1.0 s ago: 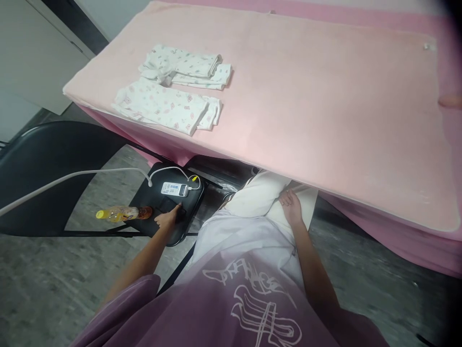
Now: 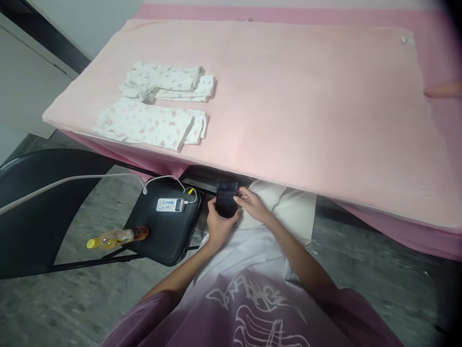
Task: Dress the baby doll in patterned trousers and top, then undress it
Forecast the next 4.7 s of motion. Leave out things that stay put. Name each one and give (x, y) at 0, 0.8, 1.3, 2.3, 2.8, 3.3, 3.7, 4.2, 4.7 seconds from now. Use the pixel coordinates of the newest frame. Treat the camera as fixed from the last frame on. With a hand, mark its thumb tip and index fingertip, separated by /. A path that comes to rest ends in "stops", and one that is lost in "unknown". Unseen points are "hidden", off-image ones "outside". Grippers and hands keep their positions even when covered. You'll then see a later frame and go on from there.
right hand: (233, 197)/(234, 197) (234, 197)/(236, 197) (234, 197)/(237, 197) (235, 196)/(239, 197) (236, 196)/(239, 197) (237, 195)/(242, 197) (237, 197)/(240, 197) (240, 193)/(242, 196) (242, 193)/(238, 194)

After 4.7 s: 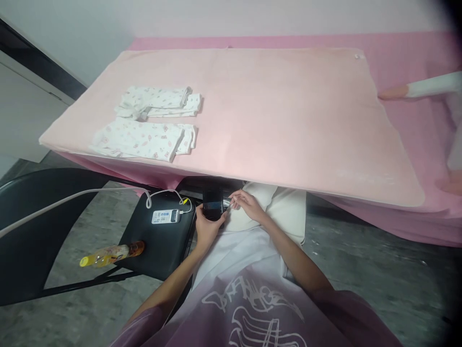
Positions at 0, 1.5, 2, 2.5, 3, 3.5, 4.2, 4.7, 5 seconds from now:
black smartphone: (213, 204) (137, 212) (137, 212) hidden hidden hidden hidden hidden hidden
white patterned baby top: (154, 98) (154, 98) (137, 89) outside (316, 42) (287, 98) (280, 112) (281, 103) (282, 104)
left hand: (226, 212)/(208, 205) (191, 198)/(185, 196) (178, 157)/(170, 150) unknown

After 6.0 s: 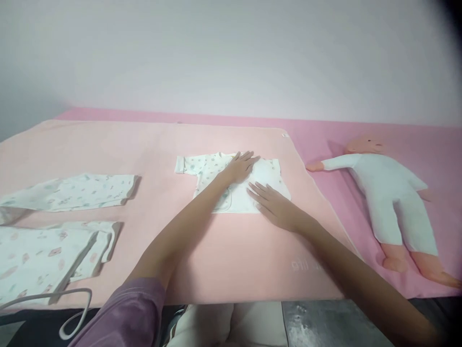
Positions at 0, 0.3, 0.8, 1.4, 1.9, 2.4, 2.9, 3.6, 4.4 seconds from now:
white patterned baby top: (242, 184) (237, 184) (232, 180) (237, 182) (238, 183) (234, 184) (238, 184) (232, 184) (227, 191)
left hand: (252, 166)/(259, 158) (249, 163)/(253, 153) (191, 159)/(182, 159) (236, 169)/(225, 167) (217, 160)/(214, 165) (200, 161)/(203, 154) (217, 153)/(218, 146) (217, 166)/(215, 154) (248, 339)/outside
right hand: (258, 207)/(246, 190) (260, 205)/(248, 200) (223, 198)/(233, 202) (226, 200)/(235, 205) (211, 191)/(222, 198) (181, 211)/(168, 200) (179, 213)/(171, 203) (239, 166)/(242, 154) (248, 200)/(266, 209)

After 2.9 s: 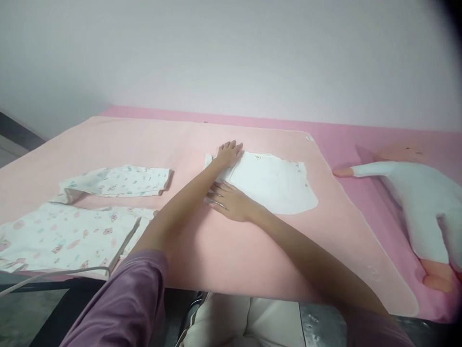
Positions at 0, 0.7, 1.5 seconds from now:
left hand: (242, 151)/(243, 145) (243, 165)/(240, 152) (270, 333)/outside
right hand: (210, 205)/(201, 196) (263, 165)/(265, 153) (278, 199)/(295, 209)

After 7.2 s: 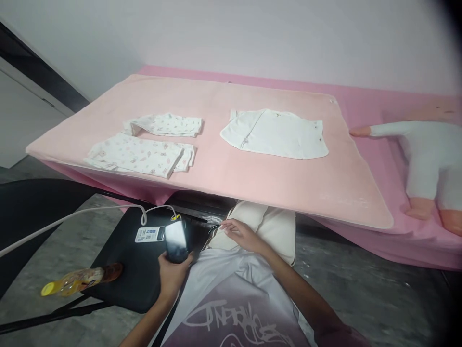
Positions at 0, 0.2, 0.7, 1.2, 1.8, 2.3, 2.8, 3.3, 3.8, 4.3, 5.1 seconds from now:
black smartphone: (194, 231) (211, 221) (234, 220) (236, 220) (241, 219) (244, 219) (243, 220) (242, 220) (243, 221) (243, 220) (247, 212)
right hand: (224, 231)/(221, 225) (223, 236)/(222, 219) (229, 247)/(233, 212) (238, 224)/(235, 213) (248, 210)/(241, 211) (243, 209)/(244, 205) (251, 201)/(247, 205) (248, 202)/(246, 206) (248, 202)/(246, 204) (254, 210)/(252, 207) (242, 225)/(257, 203)

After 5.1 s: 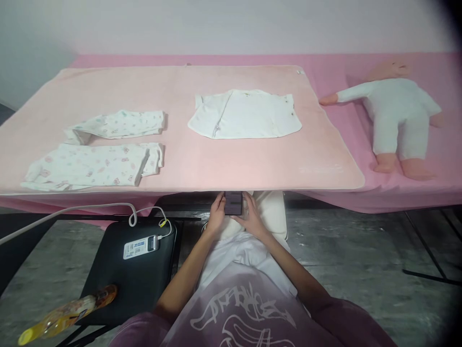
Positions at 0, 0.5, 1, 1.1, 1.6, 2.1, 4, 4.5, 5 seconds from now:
baby doll with white body: (398, 103) (398, 103) (398, 103) (398, 103) (398, 103) (398, 103) (398, 103) (391, 100) (374, 56)
left hand: (227, 197)/(227, 191) (229, 195)/(230, 192) (226, 196)/(229, 192) (226, 197)/(229, 193) (227, 199)/(229, 194) (228, 198)/(228, 194) (330, 112)/(333, 103) (342, 88)/(338, 88) (284, 50)/(280, 49)
right hand: (231, 216)/(243, 191) (233, 214)/(245, 190) (240, 206)/(247, 189) (241, 205)/(247, 190) (243, 203)/(248, 191) (260, 204)/(261, 196) unknown

